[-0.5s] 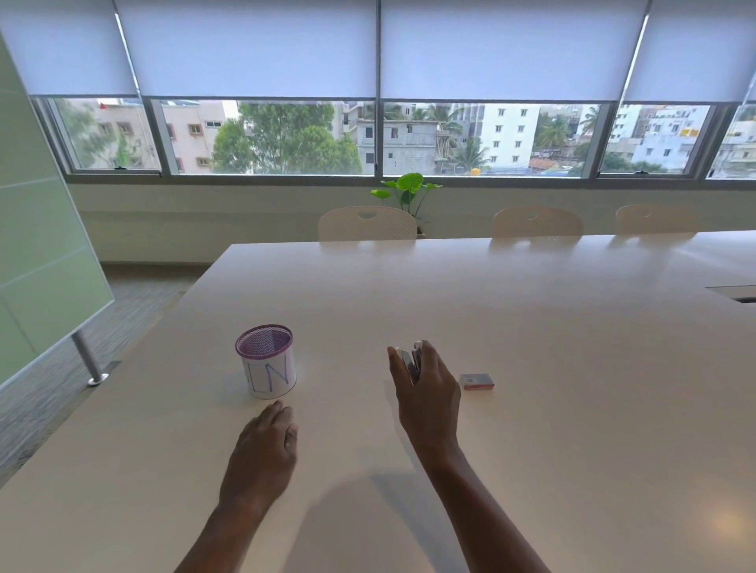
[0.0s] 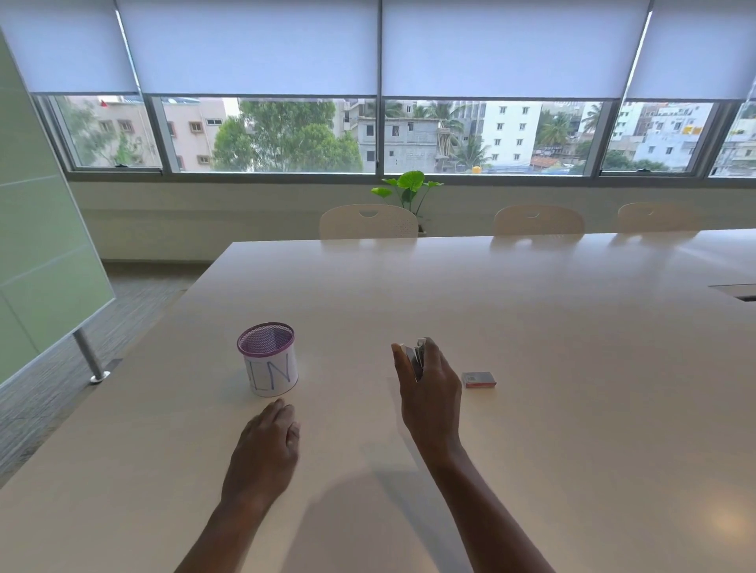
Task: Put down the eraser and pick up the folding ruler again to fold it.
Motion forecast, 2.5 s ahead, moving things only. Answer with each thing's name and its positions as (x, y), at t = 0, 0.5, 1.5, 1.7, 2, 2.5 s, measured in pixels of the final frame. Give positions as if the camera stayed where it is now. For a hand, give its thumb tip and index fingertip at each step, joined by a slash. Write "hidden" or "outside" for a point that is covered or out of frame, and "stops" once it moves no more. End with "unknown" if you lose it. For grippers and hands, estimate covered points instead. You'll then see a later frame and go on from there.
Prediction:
small metal stapler: (416, 359) (418, 359) (419, 359) (422, 354) (416, 368) (390, 419)
right hand: (399, 347)/(414, 353) (401, 346)/(416, 350) (396, 348)/(422, 335) (411, 350)/(428, 326) (402, 360)/(421, 347) (379, 408)/(400, 413)

